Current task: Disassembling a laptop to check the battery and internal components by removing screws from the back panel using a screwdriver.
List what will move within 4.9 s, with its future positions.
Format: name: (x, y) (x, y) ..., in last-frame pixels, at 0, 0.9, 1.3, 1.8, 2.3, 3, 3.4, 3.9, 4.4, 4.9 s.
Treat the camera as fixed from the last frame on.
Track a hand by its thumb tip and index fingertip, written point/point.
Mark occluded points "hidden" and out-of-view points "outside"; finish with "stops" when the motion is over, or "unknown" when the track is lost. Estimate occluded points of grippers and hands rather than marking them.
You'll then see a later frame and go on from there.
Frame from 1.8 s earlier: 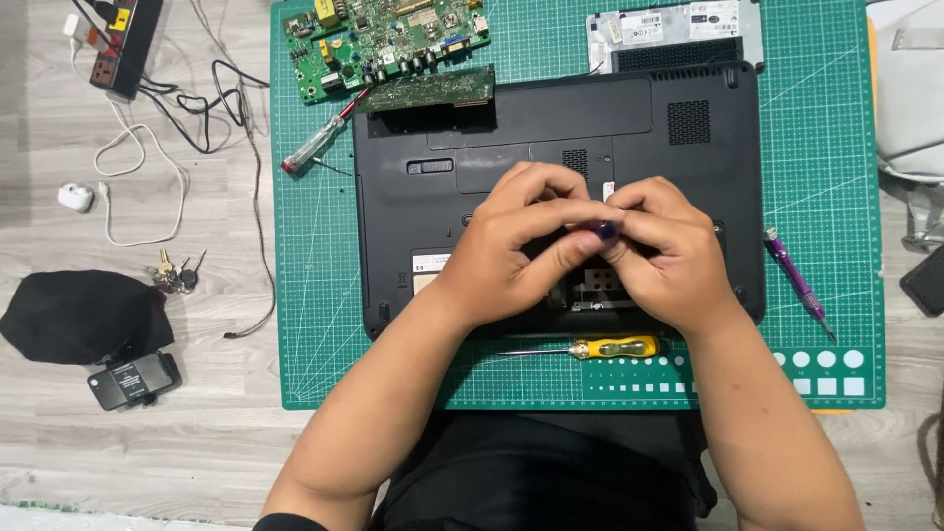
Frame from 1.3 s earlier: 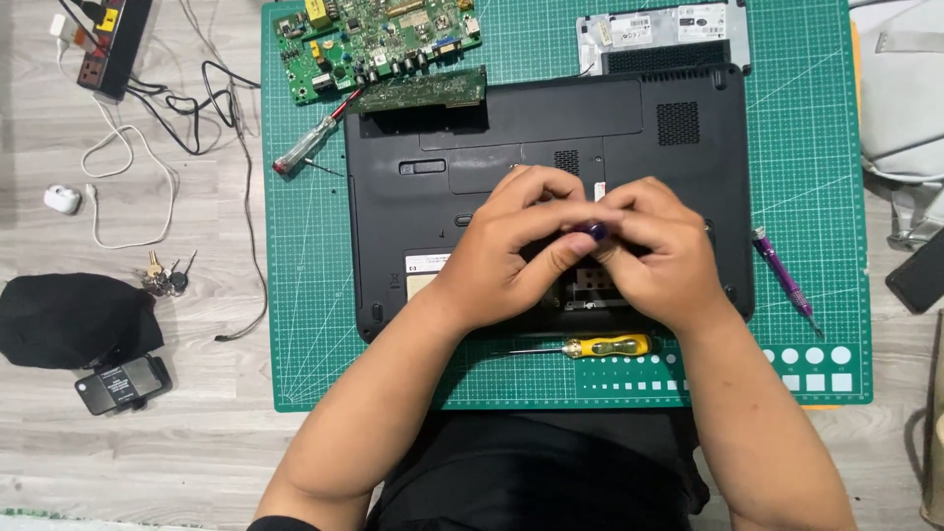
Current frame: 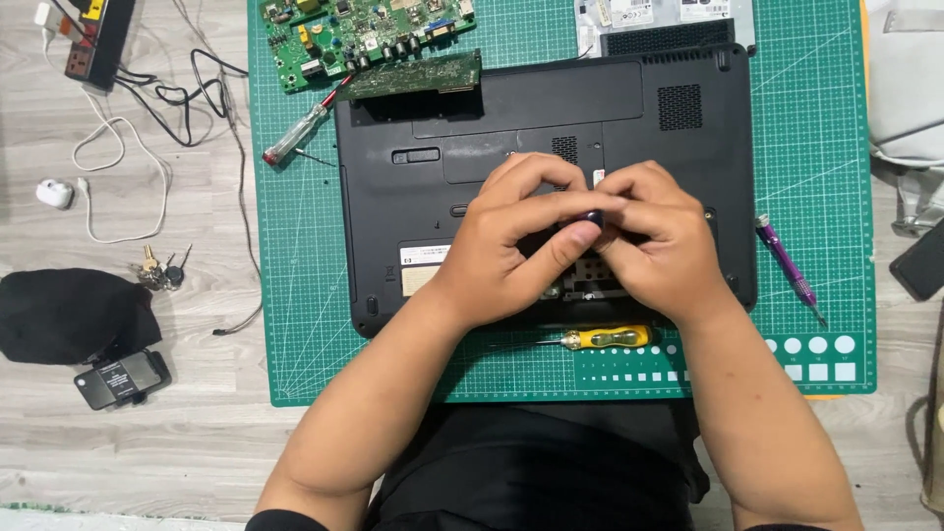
blue-handled screwdriver: (593, 218) (598, 231) (589, 239) (583, 224) (595, 221) (588, 227) (601, 238) (586, 225) (581, 219) (598, 219)
left hand: (590, 230)/(616, 207) (601, 233)/(610, 237) (615, 259)/(604, 240) (602, 245)/(614, 209) (599, 243)/(618, 214) (606, 241)/(603, 211) (596, 236)/(619, 230) (590, 238)/(601, 223) (589, 229)/(595, 228) (607, 228)/(615, 222)
right hand: (585, 233)/(583, 219) (571, 241)/(578, 214) (566, 261)/(593, 236) (579, 238)/(596, 233) (589, 237)/(583, 223) (586, 227)/(596, 229) (578, 227)/(573, 230) (591, 238)/(577, 224) (566, 235)/(573, 211) (570, 238)/(589, 216)

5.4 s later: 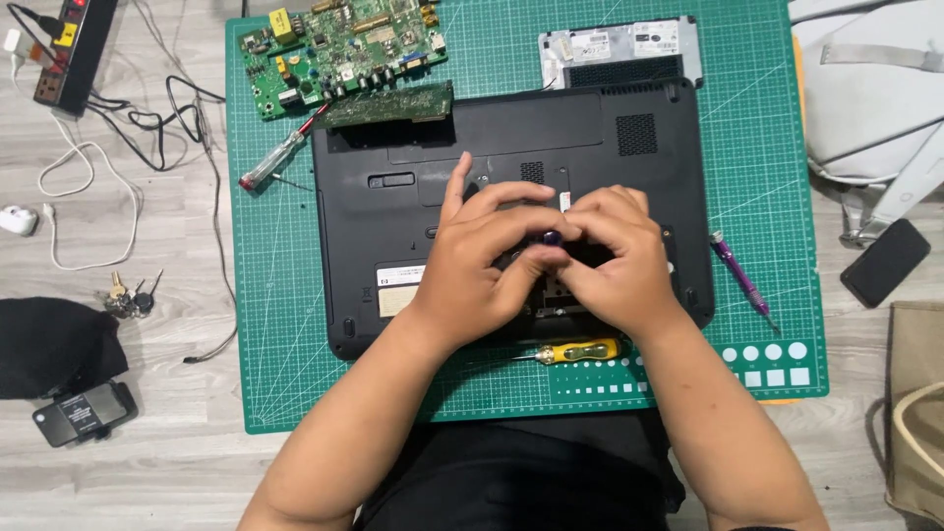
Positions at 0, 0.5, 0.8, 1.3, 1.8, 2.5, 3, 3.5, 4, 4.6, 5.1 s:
left hand: (550, 251)/(565, 240) (563, 247)/(569, 228) (574, 263)/(575, 214) (581, 260)/(580, 213) (580, 263)/(574, 202) (565, 246)/(564, 220) (569, 253)/(564, 225) (575, 255)/(567, 231) (566, 253)/(573, 236) (546, 233)/(567, 222) (555, 240)/(573, 214)
right hand: (544, 257)/(554, 234) (536, 245)/(548, 229) (536, 248)/(555, 233) (534, 254)/(554, 232) (541, 245)/(568, 234) (537, 242)/(549, 226) (536, 244)/(551, 226) (535, 247)/(564, 240) (535, 249)/(552, 235) (533, 235)/(537, 228) (546, 236)/(556, 228)

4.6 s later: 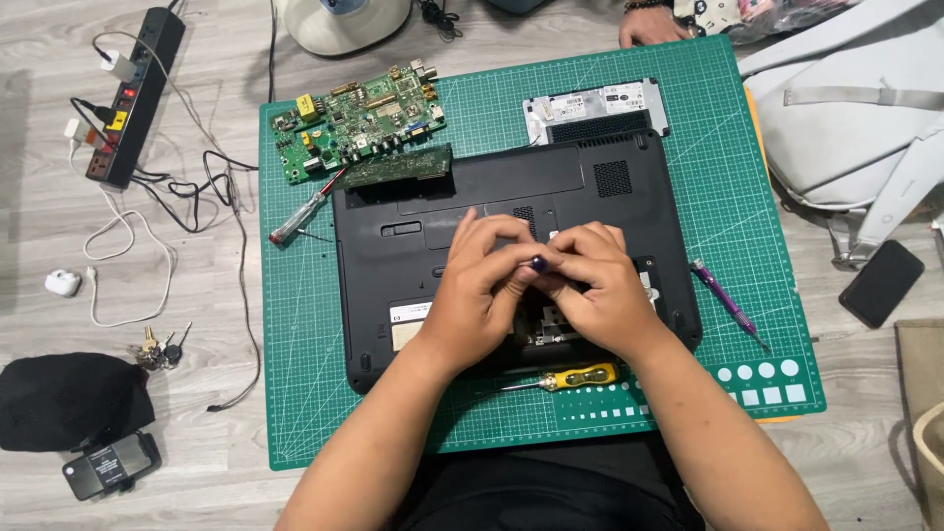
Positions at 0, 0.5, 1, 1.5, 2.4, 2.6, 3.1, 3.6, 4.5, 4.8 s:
blue-handled screwdriver: (538, 264) (542, 266) (554, 281) (541, 280) (547, 281) (542, 274) (539, 285) (579, 260) (526, 306) (525, 308)
left hand: (537, 267)/(554, 258) (544, 272)/(558, 249) (562, 295)/(565, 264) (563, 295)/(558, 253) (563, 305)/(564, 258) (549, 284)/(554, 263) (555, 293)/(560, 278) (313, 217)/(384, 160) (280, 225)/(323, 204) (295, 216)/(333, 204)
right hand: (528, 272)/(531, 266) (541, 274)/(548, 266) (531, 290)/(563, 279) (530, 294)/(552, 275) (533, 294)/(558, 281) (534, 284)/(552, 276) (534, 286)/(534, 282) (547, 278)/(557, 266) (526, 320)/(531, 318) (527, 321)/(531, 319)

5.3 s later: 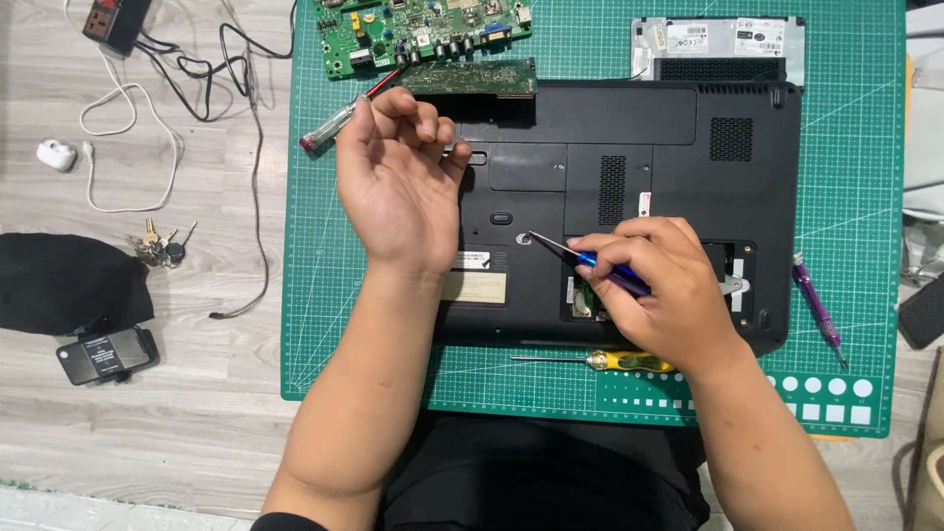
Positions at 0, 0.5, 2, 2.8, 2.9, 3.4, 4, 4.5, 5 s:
blue-handled screwdriver: (593, 261) (631, 258) (659, 257) (661, 263) (659, 266) (675, 266) (715, 256) stops
left hand: (355, 109)/(404, 109) (537, 197)/(554, 190) (572, 201)/(581, 206) (590, 200)/(595, 207) (587, 198)/(593, 212) (596, 210)/(600, 221) (609, 233)/(619, 230) (609, 240)/(617, 238) (611, 240)/(616, 240)
right hand: (590, 279)/(596, 276) (619, 276)/(653, 272) (640, 251)/(674, 283) (641, 257)/(641, 256) (638, 259)/(639, 257) (655, 268)/(719, 273) (707, 266)/(783, 260) (708, 262)/(791, 247) (712, 265)/(789, 257)

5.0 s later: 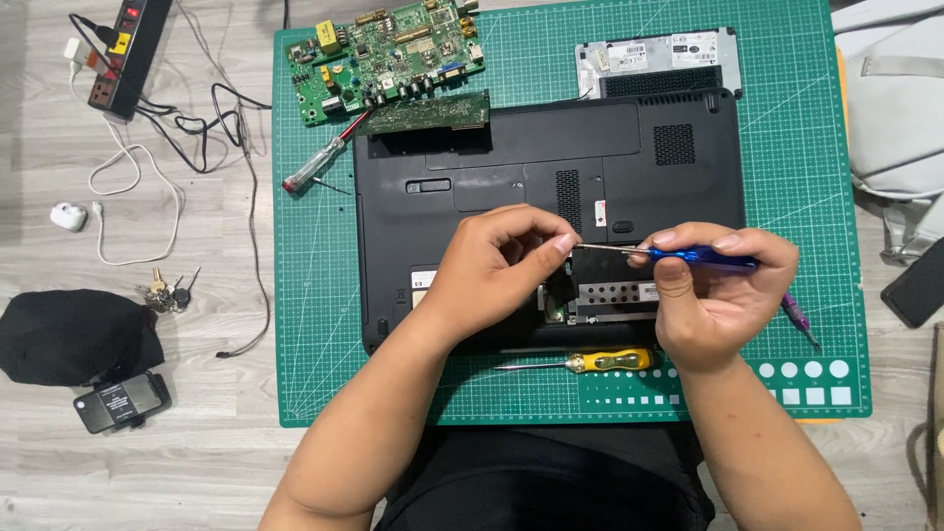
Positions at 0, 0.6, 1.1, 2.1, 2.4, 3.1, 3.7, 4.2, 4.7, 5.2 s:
blue-handled screwdriver: (667, 255) (703, 246) (789, 259) (772, 269) (770, 275) (759, 282) (737, 281) (761, 274) (763, 271) (769, 271)
left hand: (564, 249)/(571, 247) (543, 222)/(565, 220) (558, 241)/(567, 231) (565, 248)/(573, 239) (566, 247)/(574, 238) (569, 250)/(577, 241) (571, 252)/(577, 241) (571, 253)/(578, 242) (604, 270)/(614, 257) (694, 283)/(679, 278)
right hand: (661, 263)/(727, 248) (697, 245)/(788, 205) (800, 243)/(872, 211) (771, 257)/(828, 240) (763, 265)/(822, 255) (737, 270)/(792, 269) (737, 287)/(771, 270) (738, 269)/(810, 234) (732, 270)/(789, 255) (732, 265)/(790, 252)

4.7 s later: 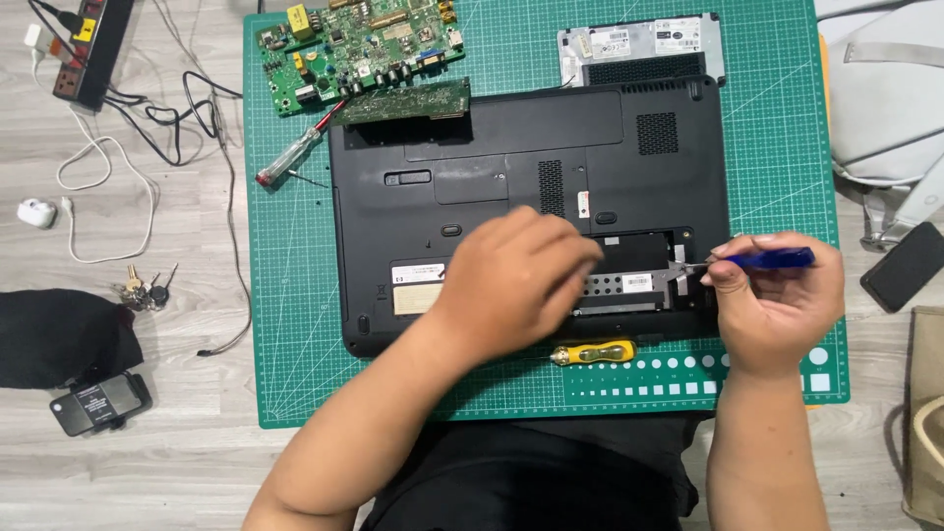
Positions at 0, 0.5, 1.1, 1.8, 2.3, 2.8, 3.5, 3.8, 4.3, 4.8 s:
blue-handled screwdriver: (742, 261) (748, 261) (735, 269) (739, 261) (788, 266) (770, 268) (769, 272) (767, 274) (756, 292) (762, 296)
left hand: (585, 262)/(594, 248) (674, 274)/(660, 269) (676, 266)/(669, 261) (675, 270)/(672, 260) (671, 282)/(678, 255) (673, 279)/(673, 270) (673, 277)/(673, 268) (665, 274)/(673, 267) (664, 277)/(670, 270) (670, 280)/(674, 266)
right hand: (712, 260)/(768, 245) (712, 256)/(768, 242) (721, 269)/(780, 248) (716, 267)/(748, 243) (794, 259)/(864, 231) (785, 264)/(841, 237) (780, 268)/(841, 244) (775, 269)/(834, 250) (744, 296)/(816, 290) (747, 297)/(850, 287)

